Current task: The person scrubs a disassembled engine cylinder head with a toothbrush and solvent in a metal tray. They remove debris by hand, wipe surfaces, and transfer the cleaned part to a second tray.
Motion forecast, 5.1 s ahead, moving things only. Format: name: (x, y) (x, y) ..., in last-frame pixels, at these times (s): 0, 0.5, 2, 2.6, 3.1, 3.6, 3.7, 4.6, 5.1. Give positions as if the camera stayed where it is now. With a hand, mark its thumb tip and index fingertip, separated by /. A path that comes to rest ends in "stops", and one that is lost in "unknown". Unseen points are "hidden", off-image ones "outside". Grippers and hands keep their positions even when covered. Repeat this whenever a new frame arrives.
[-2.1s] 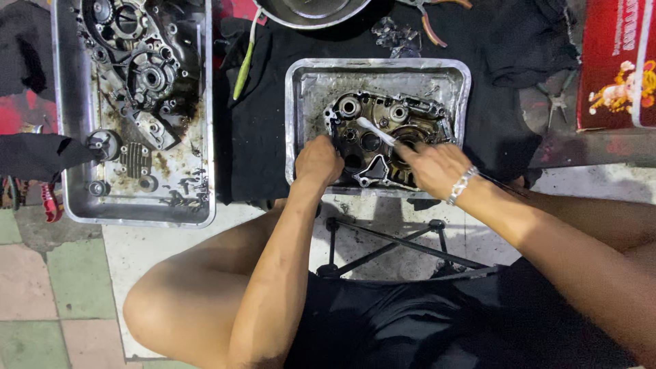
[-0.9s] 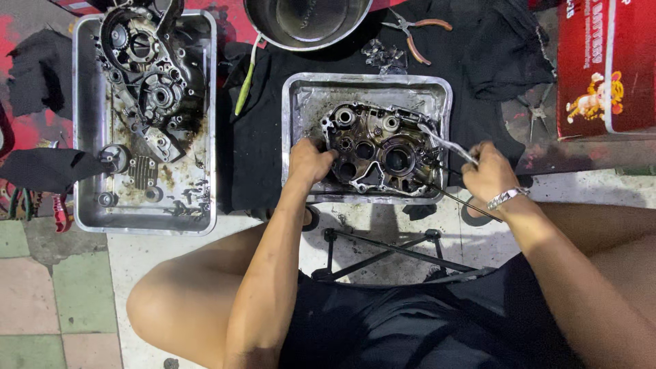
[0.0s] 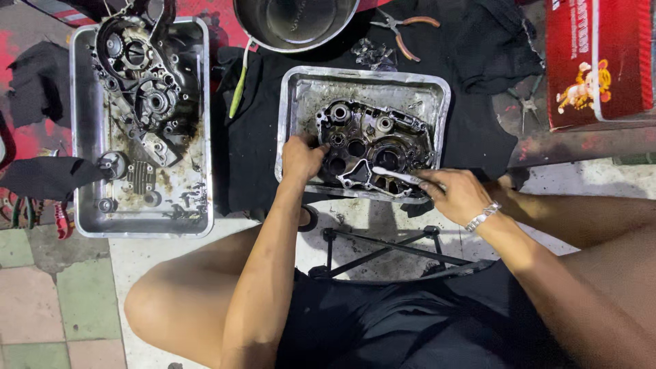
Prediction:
engine crankcase half with long studs: (375, 149) (376, 148) (373, 149) (375, 124) (373, 129) stops
white toothbrush: (404, 177) (413, 186) (453, 146) (464, 109) (445, 126) (442, 130) (438, 130) (431, 131) (433, 130)
left hand: (327, 146)/(318, 142) (329, 146)/(319, 143) (321, 139)/(313, 132) (284, 113)/(298, 103) (314, 152)/(302, 116) (322, 169)/(313, 116) stops
right hand: (423, 185)/(418, 173) (428, 193)/(418, 183) (445, 183)/(456, 184) (462, 137)/(466, 136) (448, 140)/(457, 138) (451, 142)/(457, 135) (448, 142)/(454, 136) (439, 144)/(444, 139) (439, 145)/(446, 139)

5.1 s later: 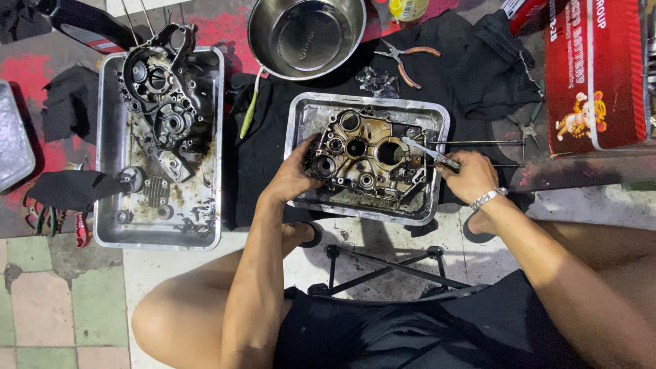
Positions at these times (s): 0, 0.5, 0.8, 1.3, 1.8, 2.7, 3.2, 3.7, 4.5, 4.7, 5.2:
engine crankcase half with long studs: (370, 155) (370, 148) (366, 149) (367, 163) (369, 166) (369, 163) (366, 164) (227, 121) (155, 118) (147, 118) (162, 112)
white toothbrush: (432, 154) (453, 122) (457, 112) (434, 137) (432, 143) (449, 143) (456, 124) outside (231, 136) (232, 134) (224, 142)
left hand: (322, 185)/(318, 135) (308, 175)/(306, 127) (310, 161)/(300, 132) (321, 169)/(308, 153) (309, 150)/(309, 163) (316, 174)/(309, 174) (318, 178)/(310, 179) (224, 166)/(232, 169) (186, 156)/(193, 157) (168, 163)/(162, 172) (196, 161)/(189, 152)
right hand: (438, 168)/(445, 163) (449, 149)/(455, 146) (450, 143)/(457, 142) (437, 161)/(443, 160) (436, 160)/(445, 159) (455, 158)/(463, 156) (457, 147)/(466, 150) (285, 18)/(283, 4) (240, 153)/(253, 149) (243, 152)/(254, 153) (230, 158)/(237, 163)

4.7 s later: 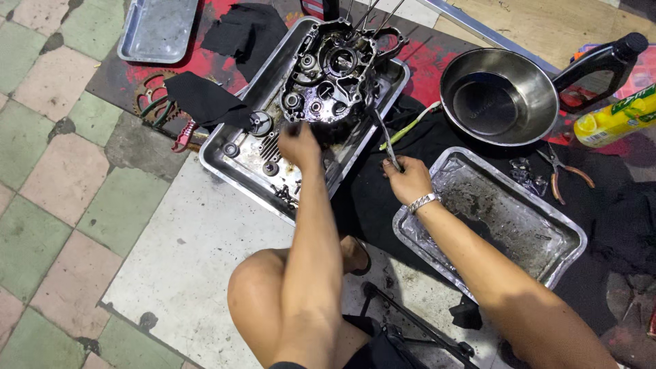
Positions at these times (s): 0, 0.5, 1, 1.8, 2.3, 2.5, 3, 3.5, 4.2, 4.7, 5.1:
white toothbrush: (386, 141) (366, 139) (363, 126) (346, 115) (352, 120) (373, 105) (370, 107) (350, 110) (346, 115) stops
left hand: (305, 119)/(290, 120) (326, 134)/(326, 123) (335, 137)/(336, 123) (325, 142)/(332, 127) (336, 139)/(331, 122) (336, 139)/(327, 113) (344, 135)/(345, 127) (305, 126)/(310, 112) (321, 129)/(328, 119) (319, 129)/(320, 118) (305, 127)/(306, 116)
right hand: (384, 161)/(387, 167) (360, 155)/(357, 162) (349, 139)/(349, 141) (346, 131)/(352, 121) (346, 126)/(349, 117) (360, 120)/(374, 111) (358, 124)/(361, 126) (342, 126)/(352, 118) stops

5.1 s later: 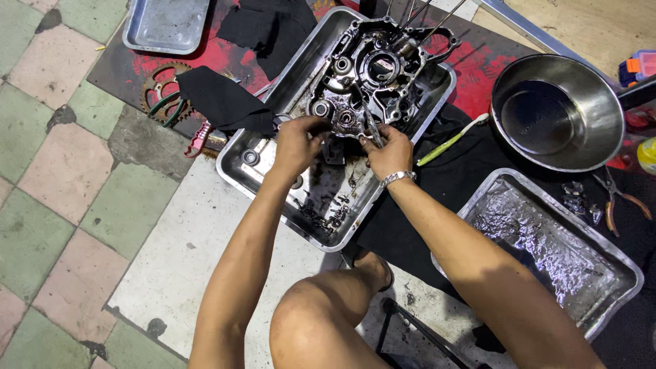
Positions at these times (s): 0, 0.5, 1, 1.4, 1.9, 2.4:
engine crankcase half with long studs: (371, 78) (373, 79) (395, 78) stops
white toothbrush: (370, 120) (373, 124) (550, 257) (592, 300) (592, 321) (583, 340)
medium oily metal tray: (537, 259) (537, 259) (537, 259) (537, 259) (544, 294) (531, 283)
left hand: (322, 134)/(325, 121) (299, 124)/(296, 116) (436, 196)/(436, 183) (548, 196)/(549, 175) (474, 217)/(473, 198) (453, 223)/(453, 203)
right hand: (362, 141)/(374, 129) (361, 142)/(374, 129) (548, 283)/(553, 277) (591, 322)/(583, 320) (585, 336)/(592, 336) (531, 328)/(537, 318)

